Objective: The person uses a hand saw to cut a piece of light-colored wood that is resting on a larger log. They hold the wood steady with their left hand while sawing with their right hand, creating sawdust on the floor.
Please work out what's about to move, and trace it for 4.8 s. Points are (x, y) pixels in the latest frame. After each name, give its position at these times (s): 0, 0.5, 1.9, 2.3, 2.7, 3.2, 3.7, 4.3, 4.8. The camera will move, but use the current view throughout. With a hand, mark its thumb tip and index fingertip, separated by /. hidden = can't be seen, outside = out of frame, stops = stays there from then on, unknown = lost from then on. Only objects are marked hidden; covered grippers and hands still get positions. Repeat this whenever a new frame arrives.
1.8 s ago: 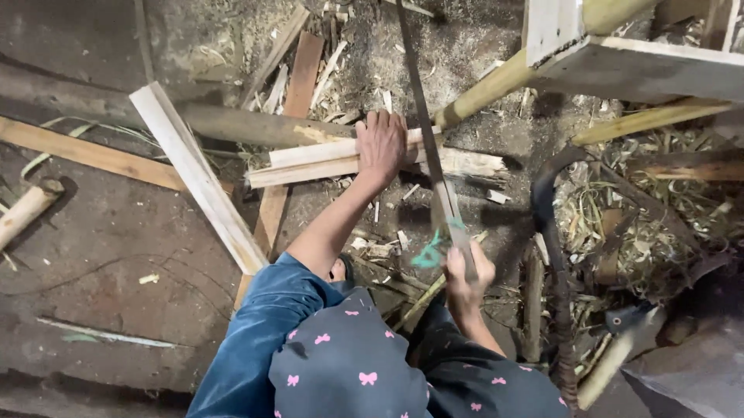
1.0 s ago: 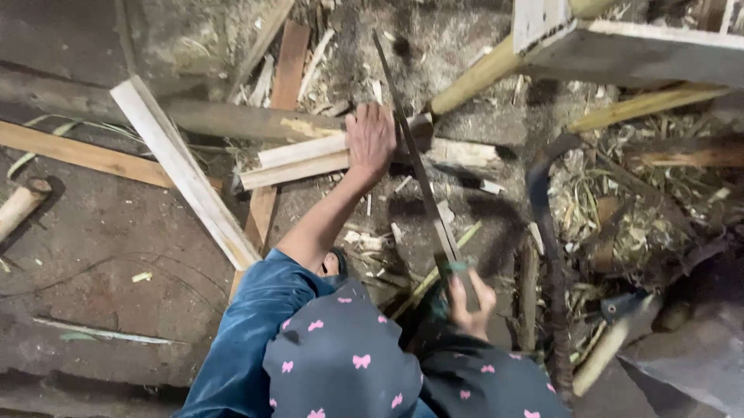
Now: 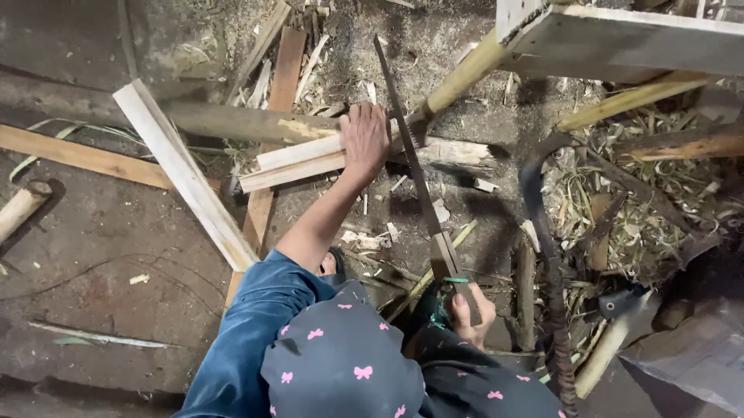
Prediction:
hand saw with wooden handle and green string: (421, 186) (419, 196) (400, 135) (407, 136) (423, 192) (425, 201) (431, 185) (430, 204) (412, 153)
left hand: (389, 128)/(374, 121) (373, 128)/(374, 121) (380, 122)/(375, 121) (382, 121)/(376, 121) (374, 124)/(376, 121) (372, 128)/(376, 119) (380, 111)/(375, 114) (375, 123)/(381, 118) (382, 116)/(381, 115)
right hand: (457, 295)/(456, 302) (451, 298)/(450, 301) (430, 243)/(435, 256) (443, 249)/(439, 257) (462, 304)/(460, 306) (465, 312)/(464, 316) (476, 285)/(477, 289) (470, 313)/(469, 315) (440, 264)/(449, 257)

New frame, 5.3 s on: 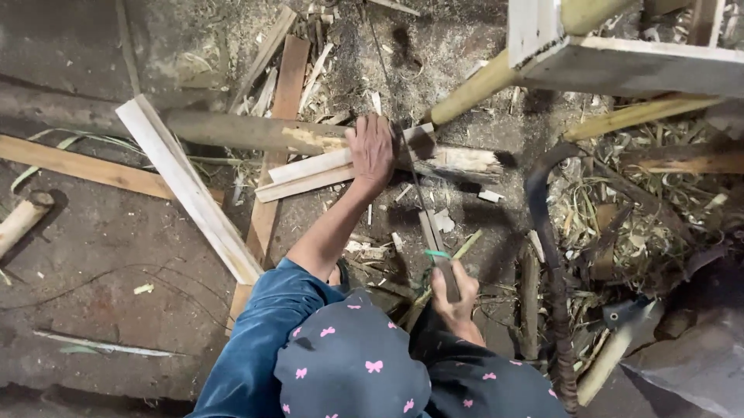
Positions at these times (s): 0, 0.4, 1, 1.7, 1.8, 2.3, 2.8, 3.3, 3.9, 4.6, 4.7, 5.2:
hand saw with wooden handle and green string: (409, 157) (406, 124) (432, 204) (435, 196) (436, 191) (431, 212) (434, 231) (439, 223) (439, 226) (438, 219) (436, 218) (443, 206)
short pale wooden board with a stepped end: (344, 164) (347, 162) (341, 159) (342, 159) (342, 163) (342, 167) (333, 170) (332, 161) (326, 151) stops
left hand: (386, 123)/(381, 128) (389, 125)/(382, 130) (378, 128)/(380, 109) (384, 118)/(381, 116) (384, 111)/(378, 117) (388, 151)/(376, 130) (351, 150)/(365, 146) (371, 144)/(373, 145) (383, 142)/(382, 127) (394, 142)/(381, 128) (388, 134)/(378, 131) (384, 135)/(377, 110)
right hand: (433, 259)/(442, 253) (445, 228)/(443, 245) (474, 315)/(468, 313) (478, 303)/(476, 310) (477, 299)/(480, 297) (473, 318)/(470, 315) (491, 337)/(487, 340) (496, 336)/(490, 341) (486, 331)/(484, 331) (485, 324)/(479, 332) (483, 323)/(478, 332) (488, 320)/(482, 322)

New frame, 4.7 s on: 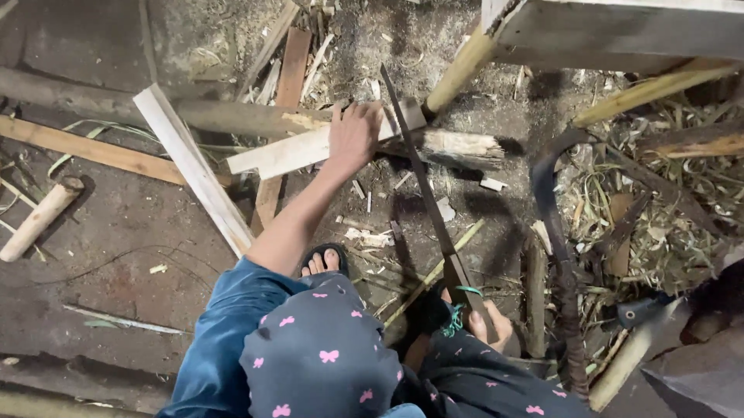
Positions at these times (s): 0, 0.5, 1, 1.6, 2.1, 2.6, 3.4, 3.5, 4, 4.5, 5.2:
hand saw with wooden handle and green string: (430, 204) (438, 194) (448, 174) (427, 148) (421, 148) (432, 151) (432, 156) (434, 169) (420, 173) (415, 160) (415, 165)
short pale wooden board with a stepped end: (328, 142) (326, 142) (321, 127) (331, 143) (335, 139) (330, 136) (327, 134) (330, 137) (321, 144) (334, 144) (329, 139)
left hand: (384, 122)/(375, 119) (381, 123)/(375, 99) (379, 128)/(378, 117) (378, 118)/(384, 121) (390, 127)/(389, 128) (385, 125)/(389, 129) (385, 121)/(387, 125) (389, 115)/(390, 123) (379, 134)/(376, 123) (373, 119)/(372, 105) (375, 117)/(370, 107)
right hand: (473, 311)/(470, 322) (480, 309)/(476, 312) (481, 286)/(477, 291) (467, 270)/(460, 269) (462, 267)/(457, 272) (466, 269)/(462, 278) (478, 267)/(471, 277) (476, 273)/(471, 282) (459, 276)/(459, 279) (460, 272)/(451, 271) (454, 266)/(452, 273)

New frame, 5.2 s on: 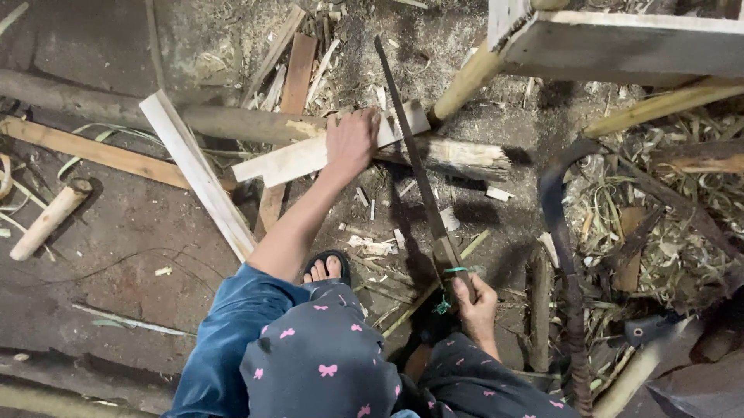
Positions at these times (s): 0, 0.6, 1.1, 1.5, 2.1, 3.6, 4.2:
hand saw with wooden handle and green string: (420, 174) (420, 169) (411, 141) (406, 137) (404, 139) (443, 144) (458, 145)
left hand: (380, 125)/(375, 114) (372, 123)/(371, 121) (375, 120)/(371, 122) (378, 120)/(373, 123) (376, 116)/(373, 121) (379, 136)/(376, 119) (377, 114)/(372, 137)
right hand: (457, 279)/(455, 286) (455, 273)/(455, 289) (444, 253)/(444, 271) (441, 244)/(439, 261) (437, 248)/(438, 267) (463, 256)/(458, 269) (477, 261)/(473, 278)

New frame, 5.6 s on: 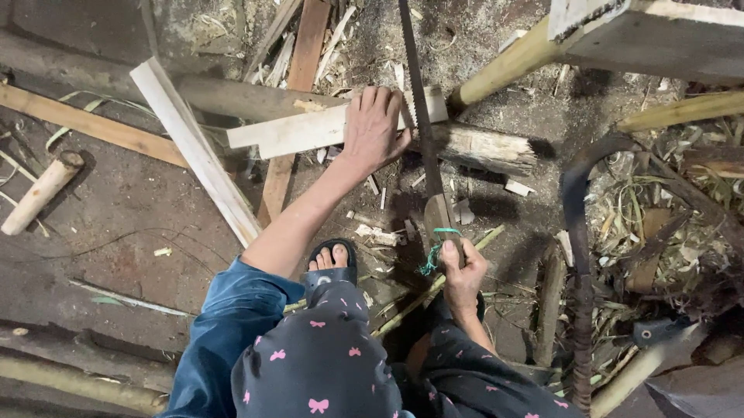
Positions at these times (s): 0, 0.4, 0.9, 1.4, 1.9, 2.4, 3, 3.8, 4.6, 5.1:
hand saw with wooden handle and green string: (423, 125) (421, 128) (418, 122) (421, 130) (421, 135) (428, 120) (419, 111) (423, 121) (418, 132) (422, 143)
left hand: (404, 129)/(396, 99) (396, 104)/(393, 98) (385, 97)/(396, 92) (384, 96)/(395, 95) (381, 96)/(391, 94) (392, 93)/(396, 98) (387, 98)/(398, 90) (383, 102)/(393, 94) (388, 93)/(391, 101) (394, 96)/(391, 100)
right hand: (451, 239)/(445, 257) (441, 243)/(439, 260) (443, 242)/(450, 264) (443, 250)/(449, 271) (447, 264)/(450, 282) (447, 247)/(453, 267) (438, 231)/(436, 248) (445, 248)/(437, 253) (441, 254)/(445, 271) (440, 271)/(439, 287)

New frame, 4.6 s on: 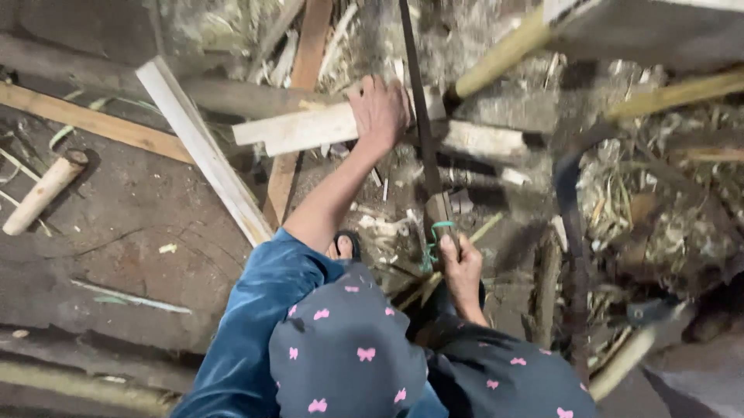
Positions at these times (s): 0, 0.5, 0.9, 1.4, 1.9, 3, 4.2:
hand saw with wooden handle and green string: (421, 121) (425, 131) (445, 127) (422, 105) (424, 114) (420, 107) (430, 113)
left hand: (391, 85)/(393, 94) (395, 89)/(392, 93) (392, 93)/(397, 97) (387, 101)/(398, 81) (400, 97)/(397, 72) (394, 96)/(395, 88) (393, 89)/(396, 97)
right hand: (444, 236)/(447, 253) (444, 253)/(443, 268) (461, 246)/(464, 265) (445, 221)/(444, 238) (444, 235)/(445, 244) (445, 222)/(445, 238) (458, 235)/(465, 254)

